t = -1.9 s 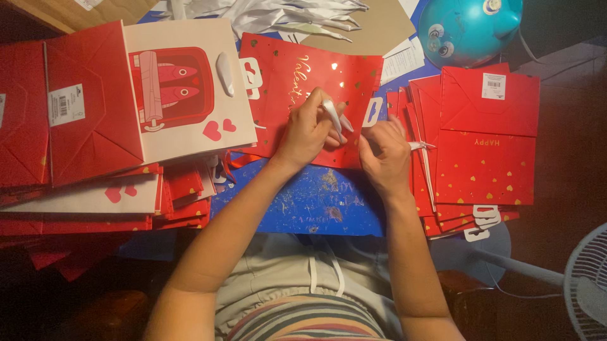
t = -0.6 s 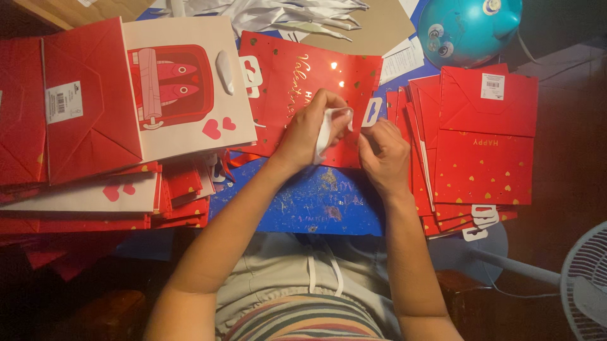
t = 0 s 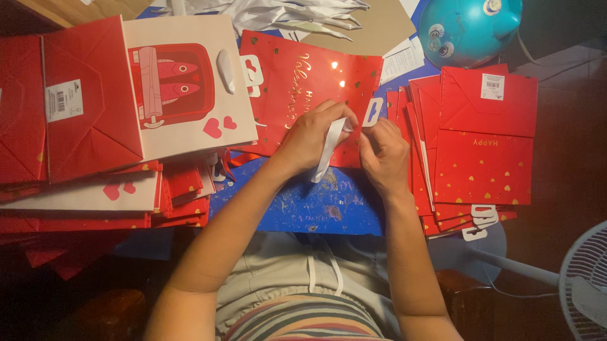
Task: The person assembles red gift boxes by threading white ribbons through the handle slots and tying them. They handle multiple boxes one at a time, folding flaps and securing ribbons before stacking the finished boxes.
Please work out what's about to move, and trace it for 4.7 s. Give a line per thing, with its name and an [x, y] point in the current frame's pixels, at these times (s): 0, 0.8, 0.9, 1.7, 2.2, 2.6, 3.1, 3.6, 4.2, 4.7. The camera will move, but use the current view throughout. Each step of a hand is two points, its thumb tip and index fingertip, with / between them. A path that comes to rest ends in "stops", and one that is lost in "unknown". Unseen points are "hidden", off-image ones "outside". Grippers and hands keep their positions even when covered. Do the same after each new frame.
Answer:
red Valentine gift bag with gold hearts: [308, 99] [307, 98] [307, 98] [307, 98] [305, 97] [319, 102] [319, 111] [309, 107] stops
white satin ribbon: [330, 144] [330, 142] [330, 144] [324, 144] [317, 128] [298, 90] [316, 92] [357, 131] [348, 115] [359, 138]
left hand: [349, 135]/[350, 124] [350, 134]/[347, 109] [345, 137]/[349, 122] [348, 125]/[339, 117] [335, 100]/[329, 109] [290, 71]/[292, 61] [310, 82]/[322, 70] [352, 136]/[368, 120] [338, 113]/[349, 94] [363, 127]/[368, 111]
right hand: [361, 134]/[363, 131] [359, 136]/[361, 130] [359, 135]/[360, 131] [358, 139]/[361, 124] [372, 125]/[360, 127] [379, 130]/[379, 121] [384, 129]/[381, 124] [345, 143]/[356, 129] [381, 125]/[374, 119] [372, 137]/[365, 123]

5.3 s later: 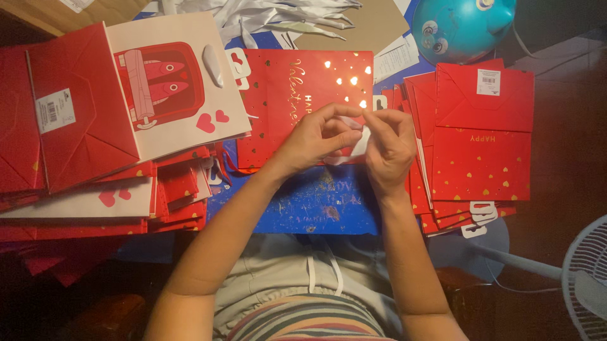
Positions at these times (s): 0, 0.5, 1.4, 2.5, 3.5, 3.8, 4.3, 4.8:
red Valentine gift bag with gold hearts: [304, 107] [304, 107] [294, 120] [296, 128] stops
white satin ribbon: [358, 144] [333, 127] [331, 132] [337, 149] [334, 153] [333, 154] [357, 123] [343, 131]
left hand: [352, 137]/[356, 116] [335, 115]/[341, 101] [338, 117]/[337, 107] [348, 126]/[344, 129] [349, 123]/[336, 126] [348, 123]/[335, 125] [348, 123]/[336, 126] [347, 126]/[343, 120]
right hand: [373, 132]/[366, 111] [377, 121]/[386, 101] [364, 135]/[377, 98] [352, 128]/[352, 124] [352, 128]/[356, 112] [344, 132]/[346, 122] [365, 124]/[370, 119] [377, 124]/[377, 123]

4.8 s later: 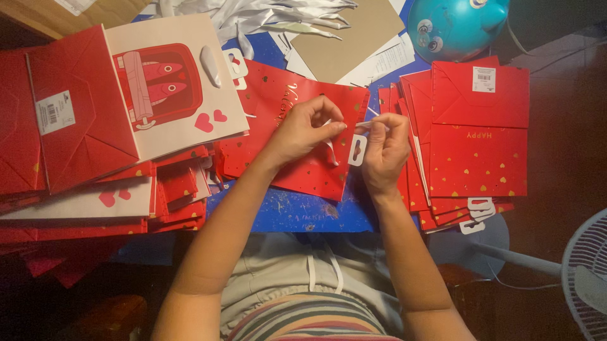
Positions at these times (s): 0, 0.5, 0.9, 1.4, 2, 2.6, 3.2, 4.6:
red Valentine gift bag with gold hearts: [294, 130] [293, 130] [291, 130] [291, 126] [296, 128] [296, 125] [295, 123] [305, 117]
white satin ribbon: [341, 131] [323, 132] [320, 133] [335, 119] [334, 129] [339, 126] [371, 113] [343, 149]
left hand: [344, 125]/[341, 120] [327, 104]/[334, 92] [328, 110]/[335, 94] [318, 110]/[325, 92] [329, 114]/[330, 92] [333, 112]/[331, 93] [346, 130]/[346, 112] [348, 149]/[363, 126]
right hand: [375, 123]/[374, 122] [355, 125]/[362, 108] [345, 128]/[346, 122] [382, 119]/[380, 118] [387, 116]/[386, 114] [426, 119]/[422, 113] [410, 118]/[409, 113] [336, 158]/[332, 149]

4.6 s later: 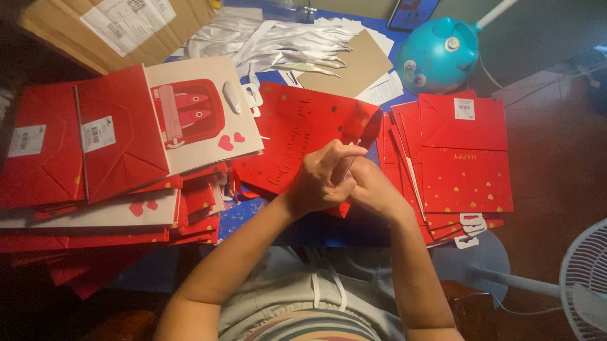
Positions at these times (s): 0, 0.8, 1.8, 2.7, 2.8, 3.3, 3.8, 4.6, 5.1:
red Valentine gift bag with gold hearts: [308, 142] [310, 152] [319, 154] [295, 150] [297, 151] [298, 150] [290, 146] [284, 147] [284, 148]
white satin ribbon: [343, 170] [367, 156] hidden hidden hidden hidden hidden hidden hidden
white satin ribbon: hidden hidden hidden [296, 62] [295, 61] [297, 67] [470, 105] [402, 154] [400, 154]
left hand: [348, 171]/[361, 149] [362, 162]/[359, 136] [286, 137]/[264, 119] [363, 160]/[338, 112] [364, 162]/[339, 109] [359, 173]/[344, 117] [346, 154]/[334, 137] [317, 160]/[319, 156] [318, 158]/[317, 160]
right hand: [336, 180]/[333, 172] [360, 165]/[379, 139] [372, 164]/[374, 145] [344, 68]/[343, 58] [340, 69]/[341, 63] [344, 71]/[347, 67] [555, 115]/[548, 123] [334, 166]/[333, 162] [327, 171]/[331, 168]

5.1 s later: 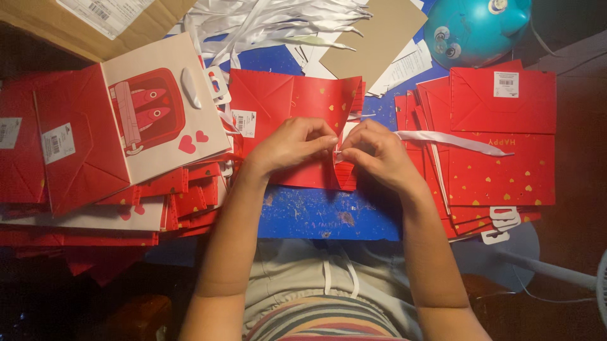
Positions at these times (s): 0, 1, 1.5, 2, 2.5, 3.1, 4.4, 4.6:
red Valentine gift bag with gold hearts: [296, 130] [295, 117] stops
white satin ribbon: [424, 136] [419, 144] [418, 148] [340, 116] [331, 106] [323, 103] [307, 95] [304, 88]
left hand: [333, 140]/[331, 142] [330, 110]/[328, 109] [341, 124]/[337, 121] [344, 128]/[336, 126] [345, 129]/[342, 124] [347, 133]/[344, 125] [345, 131]/[340, 125] [342, 115]/[337, 113]
right hand: [342, 155]/[347, 151] [357, 136]/[356, 127] [357, 137]/[358, 129] stops

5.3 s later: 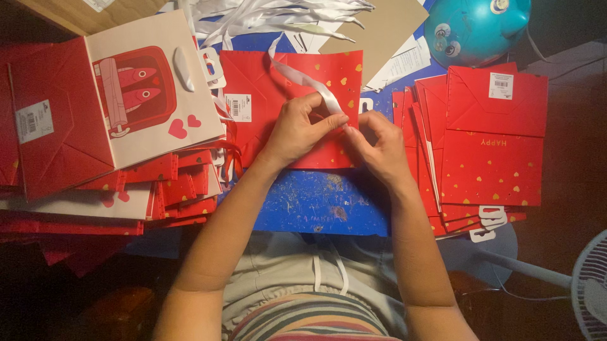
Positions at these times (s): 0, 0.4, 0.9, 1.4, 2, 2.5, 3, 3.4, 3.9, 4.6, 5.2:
red Valentine gift bag with gold hearts: [291, 110] [300, 107] [297, 124] [296, 124] [296, 124] [296, 124] [296, 124] [296, 124] [290, 126] [293, 131] [290, 133]
white satin ribbon: [305, 81] [303, 96] [316, 98] [355, 113] [338, 124] [341, 131] [313, 156] [310, 165] [308, 159] [305, 164] [308, 167]
left hand: [343, 119]/[341, 115] [289, 78]/[292, 79] [310, 101]/[317, 99] [347, 119]/[356, 114] [333, 122]/[344, 124] [328, 128]/[347, 114] [343, 120]/[346, 115] [341, 120]/[344, 115] [331, 107]/[330, 103] [332, 113]/[334, 108] [334, 118]/[335, 113]
right hand: [349, 130]/[352, 127] [361, 124]/[364, 126] [359, 129]/[364, 119] [362, 125]/[372, 94] [373, 113]/[371, 108] [370, 118]/[371, 114] [356, 127]/[356, 122] [367, 114]/[373, 99] [355, 117]/[366, 93] [360, 116]/[353, 102] [352, 122]/[346, 111]

